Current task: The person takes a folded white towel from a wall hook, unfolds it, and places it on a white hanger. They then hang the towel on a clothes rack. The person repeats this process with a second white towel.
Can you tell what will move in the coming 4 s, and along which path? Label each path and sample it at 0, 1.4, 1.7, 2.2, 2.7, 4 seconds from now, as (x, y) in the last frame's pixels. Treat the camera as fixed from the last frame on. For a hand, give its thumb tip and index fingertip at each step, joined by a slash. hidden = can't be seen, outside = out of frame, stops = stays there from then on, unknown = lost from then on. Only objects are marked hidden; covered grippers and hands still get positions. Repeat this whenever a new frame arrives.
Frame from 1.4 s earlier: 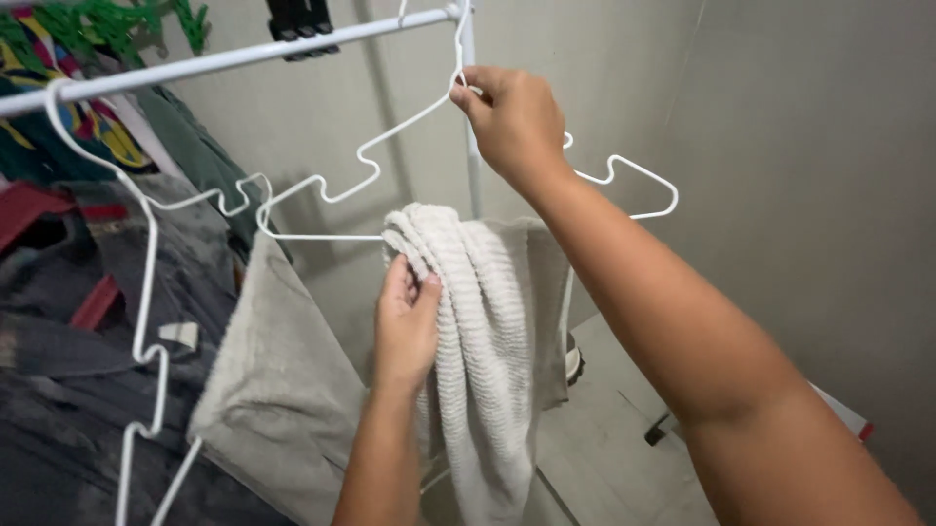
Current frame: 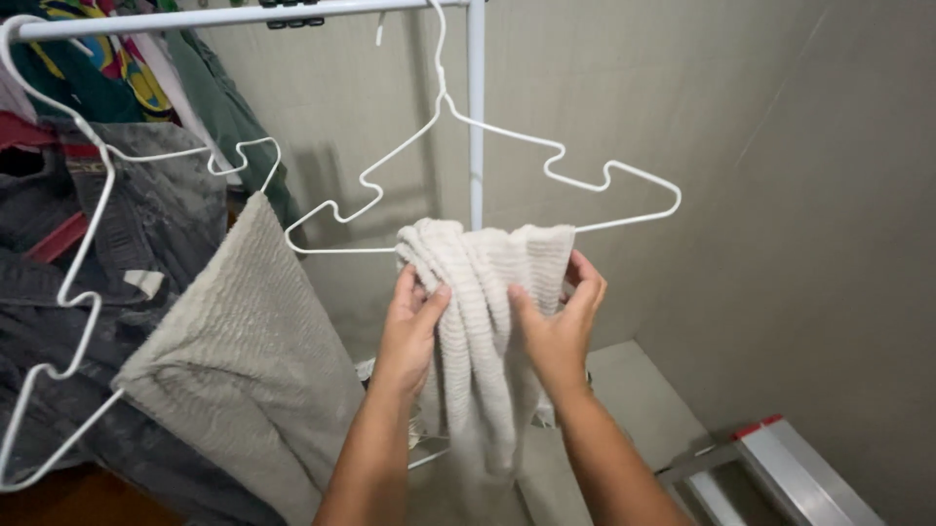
white ribbed towel: (480, 339) (460, 375) (417, 367) (411, 361) (437, 361) (442, 351)
left hand: (444, 288)/(431, 256) (438, 302)/(449, 287) (381, 266)/(407, 256) (377, 294)/(404, 292) (407, 289)/(429, 282) (367, 225)/(376, 215)
right hand: (516, 290)/(573, 253) (497, 240)/(530, 254) (427, 273)/(445, 223) (434, 255)/(420, 234) (464, 249)/(459, 241) (492, 238)/(502, 235)

